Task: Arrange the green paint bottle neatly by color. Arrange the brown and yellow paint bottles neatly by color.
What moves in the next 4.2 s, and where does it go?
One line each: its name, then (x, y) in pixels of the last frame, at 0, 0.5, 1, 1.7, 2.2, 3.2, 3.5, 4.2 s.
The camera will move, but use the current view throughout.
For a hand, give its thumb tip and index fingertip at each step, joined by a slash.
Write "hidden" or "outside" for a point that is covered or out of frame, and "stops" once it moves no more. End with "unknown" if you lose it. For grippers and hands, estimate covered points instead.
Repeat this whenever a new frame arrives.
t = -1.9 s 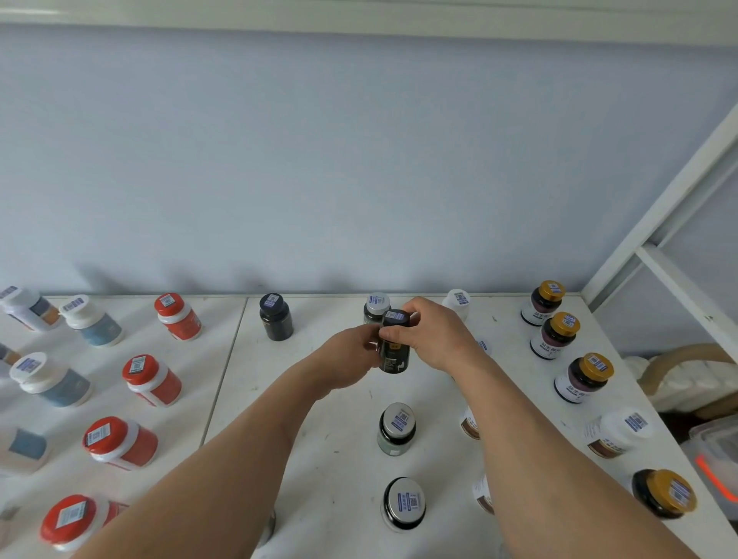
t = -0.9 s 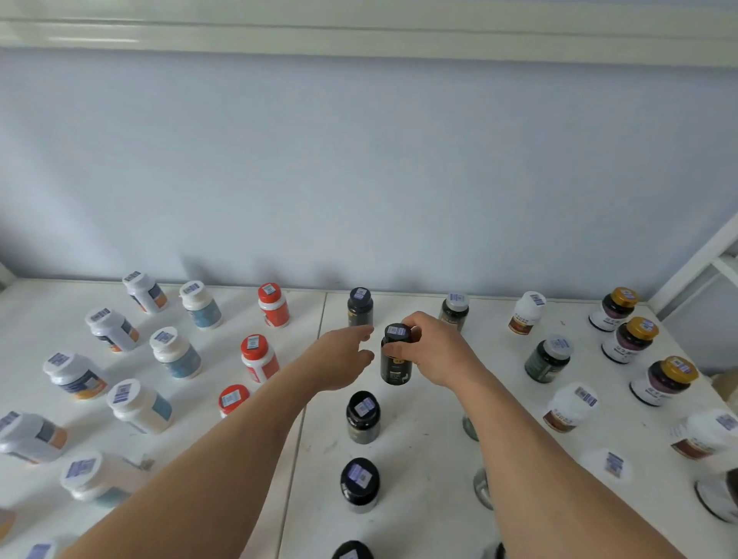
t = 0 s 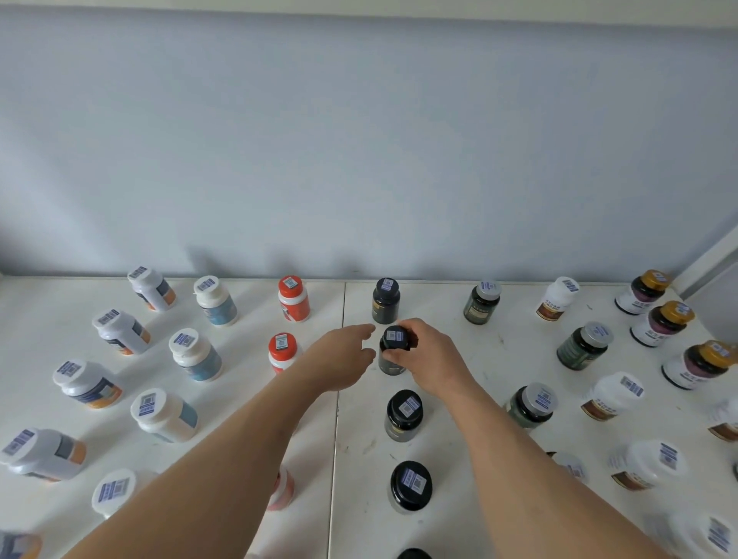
left hand: (373, 346)/(374, 320) (424, 320)/(425, 307) (482, 320)/(467, 290) (485, 312)/(485, 288) (481, 314)/(469, 290) (538, 344)/(524, 337) (607, 441)/(587, 427) outside
right hand: (386, 350)/(393, 328) (458, 302)/(467, 282) (482, 302)/(482, 282) (487, 286)/(493, 274) (486, 296)/(490, 281) (555, 352)/(549, 330) (631, 431)/(621, 393) outside

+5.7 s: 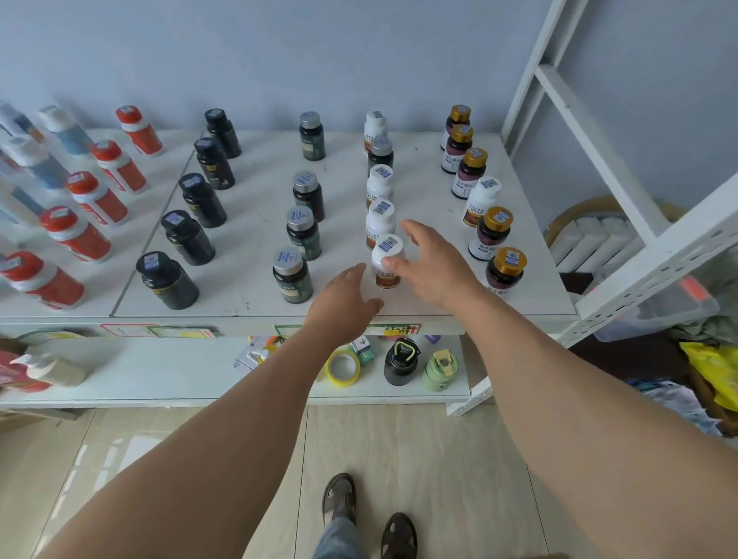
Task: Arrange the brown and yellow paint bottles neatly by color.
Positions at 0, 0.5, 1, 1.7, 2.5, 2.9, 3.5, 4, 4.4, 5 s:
white bottle with brown label: (379, 221) (379, 221) (379, 221) (379, 221) (382, 213) (380, 199) (383, 212) (386, 229) stops
white bottle with brown label: (379, 184) (379, 184) (379, 184) (379, 184) (379, 184) (379, 184) (379, 184) (379, 184) (382, 180) (384, 161)
left hand: (380, 297)/(360, 258) (374, 297)/(375, 269) (384, 298)/(388, 269) (367, 268)/(367, 233) (372, 236)/(375, 221) (372, 226)/(378, 209) (373, 230)/(374, 207) (364, 201)/(369, 183) (372, 183)/(370, 168) (378, 173)/(381, 166)
right hand: (385, 257)/(401, 223) (375, 247)/(387, 229) (382, 245)/(397, 233) (372, 260)/(390, 237) (375, 192)/(384, 176) (372, 173)/(384, 163) (380, 190)/(387, 177) (387, 182)/(395, 162) (379, 169)/(380, 150) (376, 132)/(385, 118)

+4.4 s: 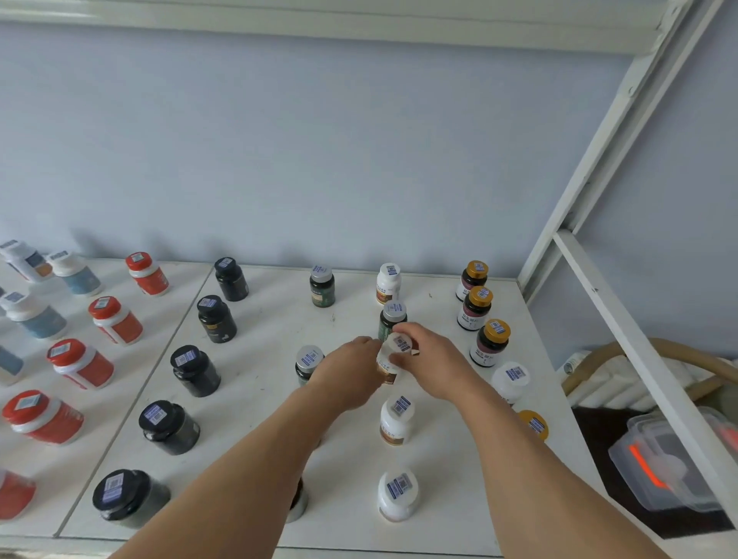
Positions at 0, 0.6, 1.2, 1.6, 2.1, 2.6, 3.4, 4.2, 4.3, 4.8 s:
white bottle with brown label: (394, 356) (397, 339) (395, 358) stops
green bottle with silver cap: (393, 317) (393, 317) (393, 317) (393, 317) (393, 302) (392, 299) (393, 317) (369, 314) (362, 313) (335, 308)
left hand: (383, 366)/(382, 342) (391, 363)/(394, 347) (382, 364)/(390, 328) (376, 334)/(372, 310) (391, 323)/(386, 302) (390, 317)/(387, 299) (384, 325)/(381, 298) (353, 313)/(355, 297) (345, 312)/(347, 297) (316, 307)/(318, 292)
right hand: (391, 354)/(393, 326) (390, 321)/(400, 299) (388, 354)/(397, 326) (396, 316)/(406, 287) (383, 291)/(390, 280) (381, 282)/(393, 276) (387, 318)/(395, 295) (365, 316)/(372, 293) (358, 316)/(364, 298) (331, 310)/(339, 292)

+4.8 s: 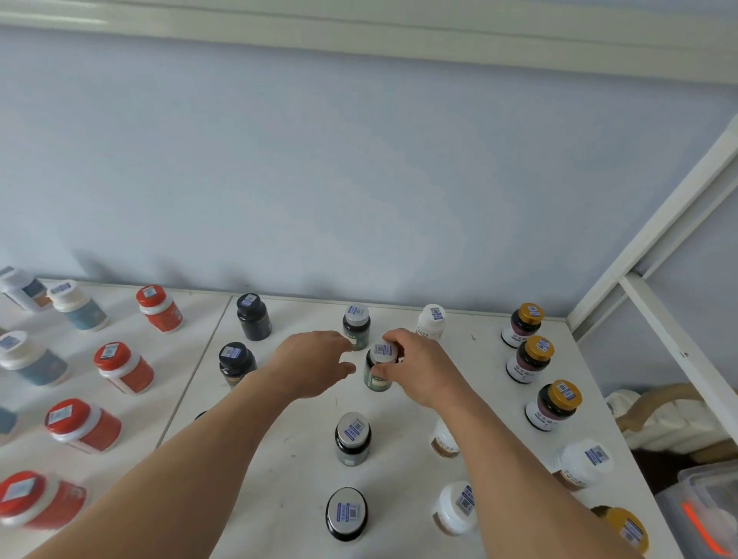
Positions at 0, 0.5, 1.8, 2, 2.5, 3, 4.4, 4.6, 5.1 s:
green bottle with silver cap: (381, 367) (351, 371) (361, 380) stops
white bottle with brown label: (430, 322) (430, 322) (438, 315) (447, 306) (447, 301) (437, 322) stops
left hand: (355, 360)/(355, 339) (337, 359)/(340, 339) (428, 339)/(419, 312) (439, 333)/(440, 311) (438, 327)/(440, 303) (415, 335)/(417, 321) outside/(557, 512) outside outside
right hand: (374, 366)/(382, 343) (343, 372)/(356, 347) (437, 318)/(442, 301) (444, 303)/(449, 285) (443, 294)/(451, 277) (438, 320)/(441, 296) outside/(620, 510) outside outside

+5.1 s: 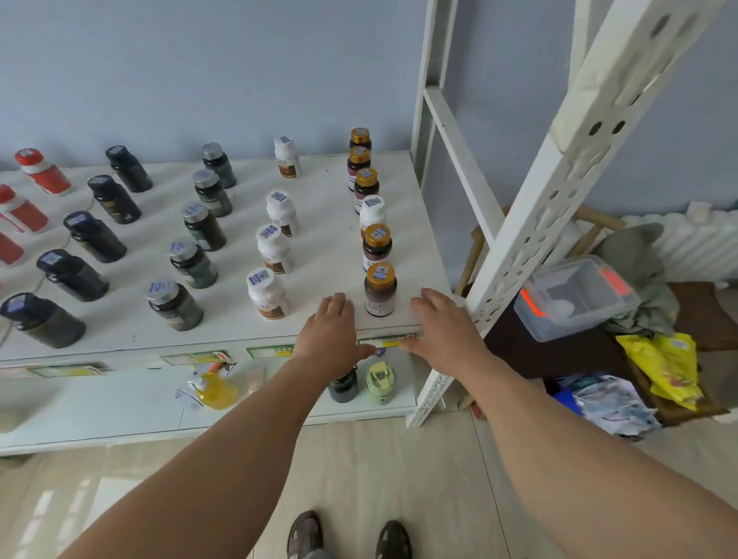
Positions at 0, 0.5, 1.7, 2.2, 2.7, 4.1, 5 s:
dark bottle with yellow cap: (376, 246) (376, 246) (376, 246) (376, 246) (376, 246) (375, 229) (376, 249)
left hand: (379, 343)/(349, 294) (374, 335)/(351, 299) (367, 313)/(369, 281) (373, 312)/(375, 279) (363, 305)/(362, 272) (367, 239)/(365, 229) (360, 241)/(357, 221)
right hand: (401, 337)/(413, 295) (408, 335)/(413, 302) (358, 263)/(377, 246) (362, 258)/(381, 247) (366, 283)/(376, 258) (359, 204)/(373, 188) (363, 223)/(380, 204)

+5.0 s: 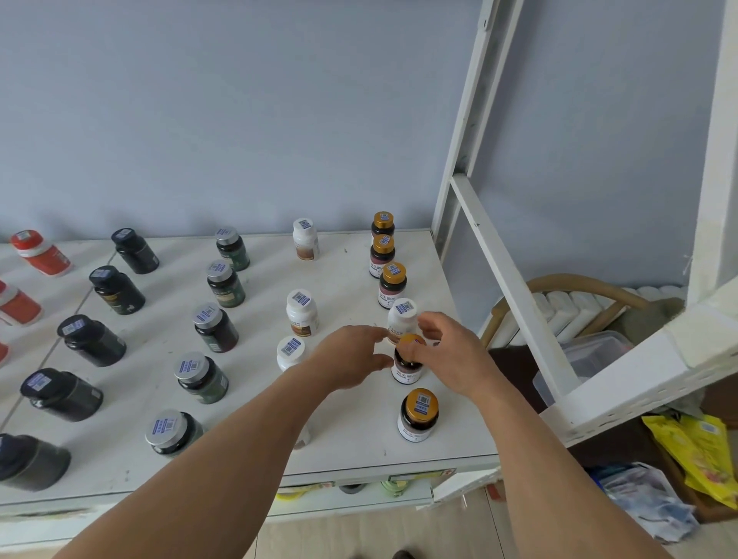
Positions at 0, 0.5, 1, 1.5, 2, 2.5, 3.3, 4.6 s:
white bottle with brown label: (402, 317) (402, 319) (401, 305) (394, 300) (347, 267) (309, 262) hidden (303, 259)
left hand: (392, 355)/(386, 326) (388, 332)/(384, 300) (395, 321)/(394, 301) (387, 313)/(390, 295) (321, 264)/(324, 244) (285, 263)/(290, 255) (315, 250)/(312, 247) (379, 287)/(387, 270)
right hand: (399, 342)/(413, 313) (393, 322)/(399, 295) (391, 293)/(399, 281) (383, 283)/(395, 275) (337, 258)/(344, 248) (302, 259)/(305, 241) (345, 239)/(354, 220) (379, 263)/(390, 252)

